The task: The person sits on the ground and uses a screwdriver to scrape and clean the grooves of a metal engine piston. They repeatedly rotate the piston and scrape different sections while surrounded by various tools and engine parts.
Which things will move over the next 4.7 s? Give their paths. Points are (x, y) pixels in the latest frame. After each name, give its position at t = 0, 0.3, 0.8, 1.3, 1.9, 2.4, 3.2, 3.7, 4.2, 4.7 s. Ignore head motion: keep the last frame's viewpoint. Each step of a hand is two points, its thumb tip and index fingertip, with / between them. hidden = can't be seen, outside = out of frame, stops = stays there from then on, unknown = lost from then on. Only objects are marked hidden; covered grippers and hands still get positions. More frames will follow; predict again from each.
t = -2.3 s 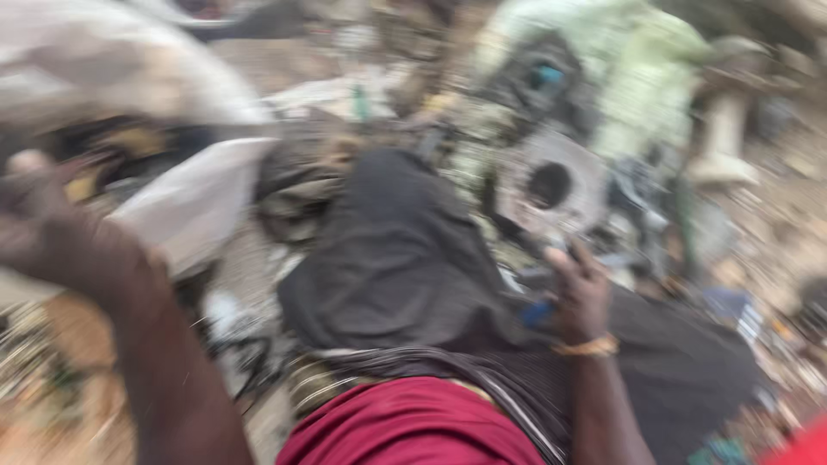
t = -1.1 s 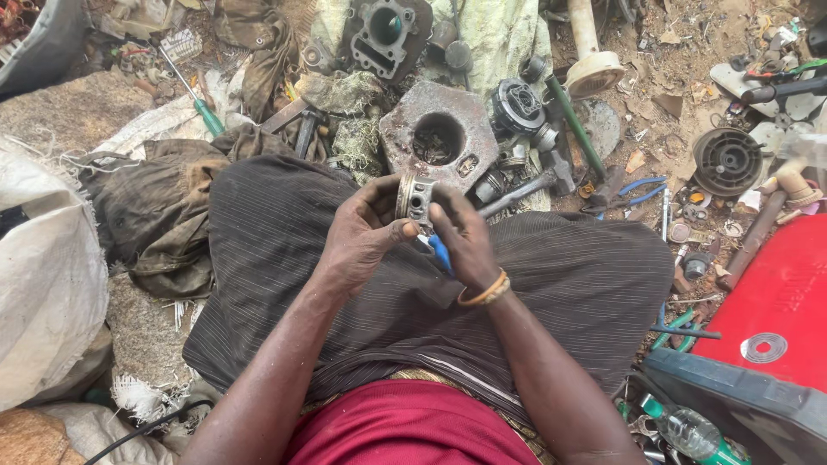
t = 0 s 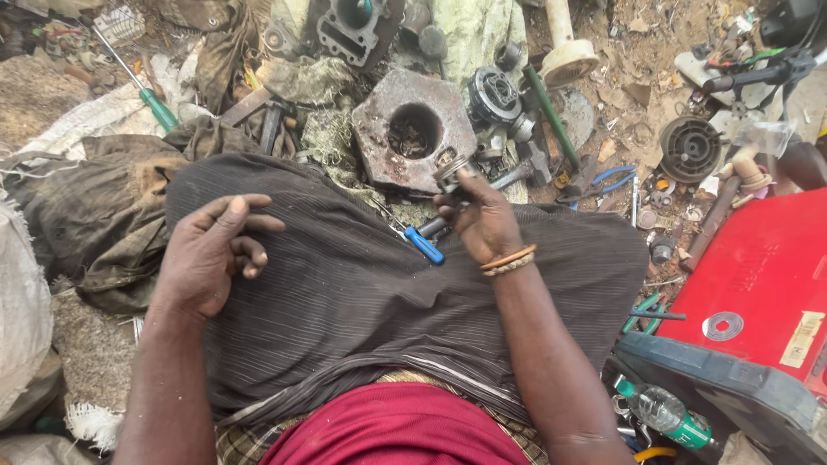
metal piston with holes in its skirt: (454, 177) (481, 131) (474, 144) (478, 137) (428, 147) (501, 62) (433, 67) (431, 113) (429, 118) (424, 107)
left hand: (242, 199)/(266, 201) (244, 199)/(265, 197) (242, 204)/(264, 198) (241, 199)/(264, 190) (237, 204)/(259, 194) (244, 207)/(267, 197) (245, 218)/(269, 206) (250, 221)/(273, 208) (251, 216)/(275, 202) (243, 219)/(268, 206)
right hand: (467, 167)/(460, 173) (484, 127)/(480, 115) (463, 161)/(476, 123) (463, 146)/(492, 116) (437, 151)/(439, 141) (478, 86)/(536, 50) (422, 93)/(452, 56) (450, 86)/(435, 99) (406, 116)/(431, 80) (431, 111)/(439, 100)

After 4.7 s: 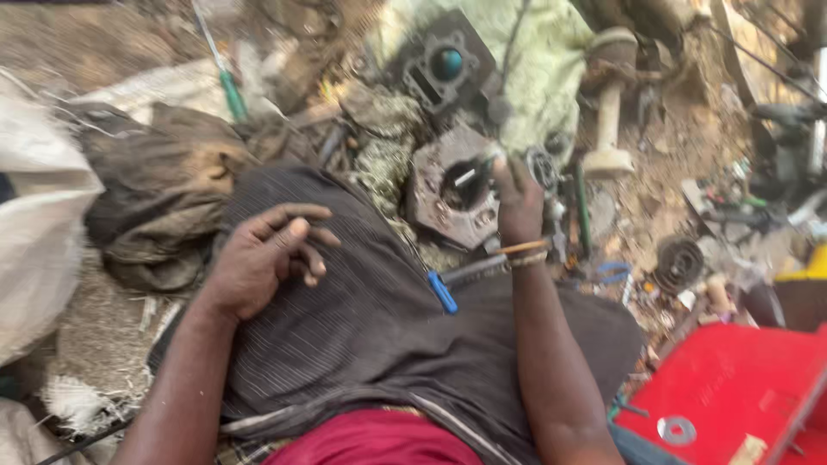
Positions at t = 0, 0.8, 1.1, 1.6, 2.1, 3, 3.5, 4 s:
metal piston with holes in its skirt: (488, 168) (451, 179) (328, 249) (357, 277) hidden hidden hidden hidden
left hand: (300, 227)/(324, 219) (321, 214)/(338, 201) (308, 215)/(348, 220) (380, 301)/(369, 251) outside (318, 314)/(316, 335) (302, 300)/(299, 324) (324, 308)/(314, 310)
right hand: (498, 176)/(500, 165) (452, 193)/(466, 154) (455, 189)/(452, 185) (441, 184)/(448, 175) (482, 215)/(483, 199) (330, 309)/(361, 211) (575, 232)/(574, 234) (488, 246)/(501, 245)

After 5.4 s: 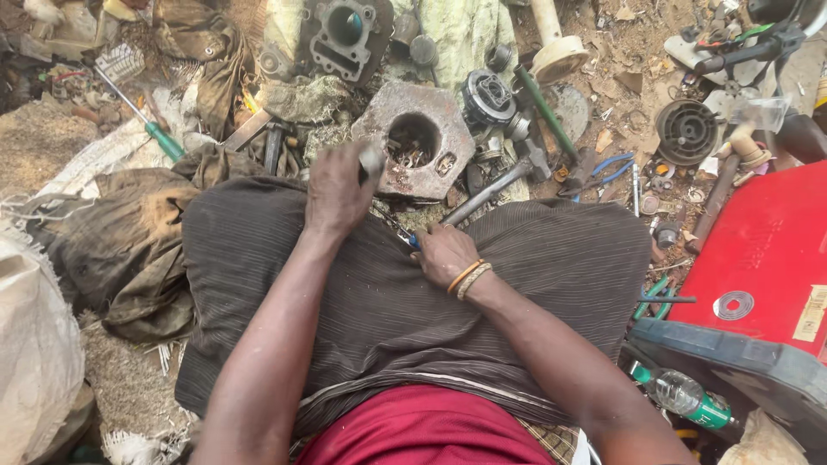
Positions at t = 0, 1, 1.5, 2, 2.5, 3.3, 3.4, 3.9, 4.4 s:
grooved metal piston with dark crown: (370, 158) (407, 188) (408, 193) (378, 154) (374, 161) stops
blue-handled screwdriver: (410, 239) (435, 181) (438, 180) (412, 198) (418, 207) (416, 211) (418, 211) (415, 205) (423, 203)
left hand: (381, 165)/(365, 139) (383, 174)/(408, 168) (393, 183)/(415, 181) (378, 164)/(377, 140) (389, 176)/(376, 137) (387, 173)/(372, 135) (388, 173)/(373, 137) (385, 172)/(378, 146) (389, 177)/(378, 144)
right hand: (413, 258)/(425, 243) (408, 215)/(423, 178) (412, 212)/(428, 178) (413, 215)/(409, 186) (410, 218)/(409, 192) (409, 215)/(406, 190) (408, 217)/(407, 191) (407, 217)/(409, 193) (424, 211)/(421, 190)

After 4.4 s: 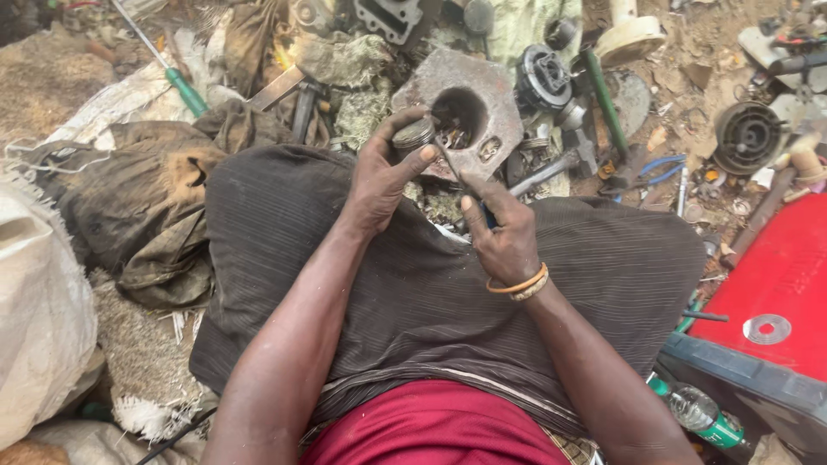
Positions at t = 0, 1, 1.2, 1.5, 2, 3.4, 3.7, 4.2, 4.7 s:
grooved metal piston with dark crown: (413, 137) (410, 144) (407, 147) (414, 150) (418, 149) (427, 157) (428, 160) (433, 166) (437, 168)
left hand: (433, 154)/(421, 112) (434, 152)/(416, 119) (433, 152)/(417, 122) (435, 156)/(423, 122) (441, 160)/(429, 124) (448, 176)/(441, 134) (451, 178)/(439, 135) (445, 169)/(439, 141) (452, 190)/(437, 146)
right hand: (466, 195)/(464, 171) (444, 198)/(442, 174) (444, 197)/(441, 175) (450, 193)/(447, 172) (456, 189)/(456, 159) (462, 184)/(459, 158) (459, 186)/(454, 165) (460, 192)/(460, 165) (482, 202)/(470, 181)

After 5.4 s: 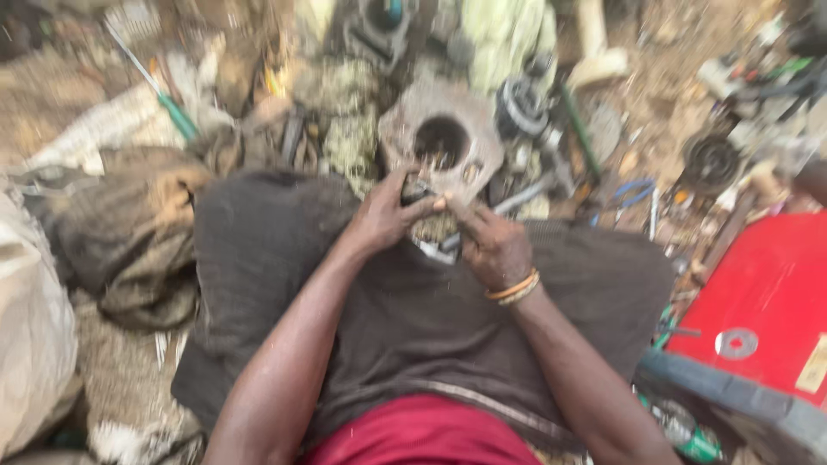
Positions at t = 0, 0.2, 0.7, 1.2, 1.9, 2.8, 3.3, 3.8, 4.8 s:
grooved metal piston with dark crown: (417, 191) (416, 170) (423, 165) (427, 166) (417, 153) (395, 156) (400, 157) (421, 160) (440, 182)
blue-handled screwdriver: (459, 217) (461, 193) (468, 188) (470, 182) (453, 183) (419, 191) (423, 215) (444, 178) (467, 218)
left hand: (442, 199)/(423, 171) (442, 170)/(422, 163) (444, 164)/(422, 159) (451, 169)/(419, 162) (427, 156)/(422, 138) (406, 152)/(395, 134) (416, 155)/(402, 136) (435, 173)/(422, 143) (415, 152)/(429, 151)
right hand: (461, 218)/(449, 189) (456, 195)/(450, 170) (466, 190)/(454, 164) (466, 188)/(455, 169) (449, 192)/(449, 168) (411, 184)/(419, 151) (421, 192)/(421, 159) (438, 184)/(441, 150) (461, 168)/(465, 162)

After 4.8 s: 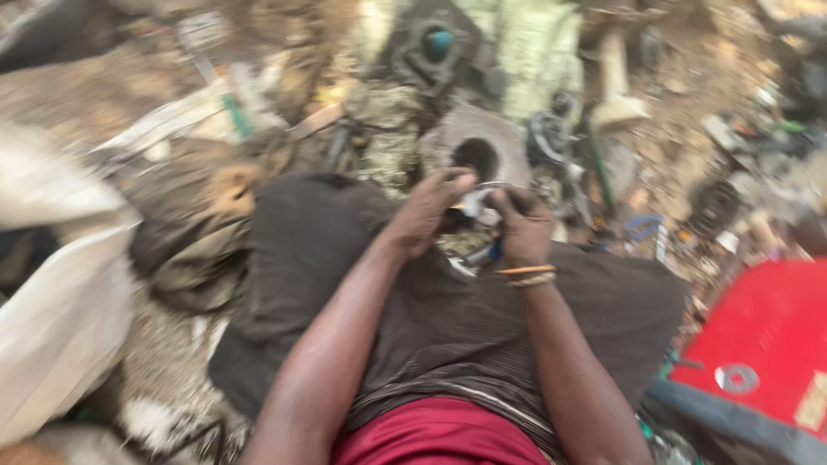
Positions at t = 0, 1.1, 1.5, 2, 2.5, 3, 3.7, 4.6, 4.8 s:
grooved metal piston with dark crown: (476, 204) (457, 182) (482, 203) (465, 183) (468, 185) (460, 185) (452, 186) (452, 192) (457, 192)
blue-handled screwdriver: (496, 240) (502, 246) (505, 208) (500, 221) (493, 228) (487, 231) (480, 227) (480, 232) (487, 230)
left hand: (459, 174)/(467, 176) (436, 163)/(464, 170) (466, 189)/(481, 181) (478, 199)/(467, 164) (481, 200)/(472, 164) (477, 201)/(467, 166) (471, 196)/(456, 163) (473, 204)/(463, 175) (476, 206)/(466, 174)
right hand: (494, 194)/(498, 189) (492, 217)/(506, 192) (469, 219)/(496, 196) (502, 229)/(501, 208) (491, 234)/(485, 208) (483, 234)/(480, 212) (480, 232)/(475, 214) (478, 229)/(479, 215) (484, 231)/(485, 208)

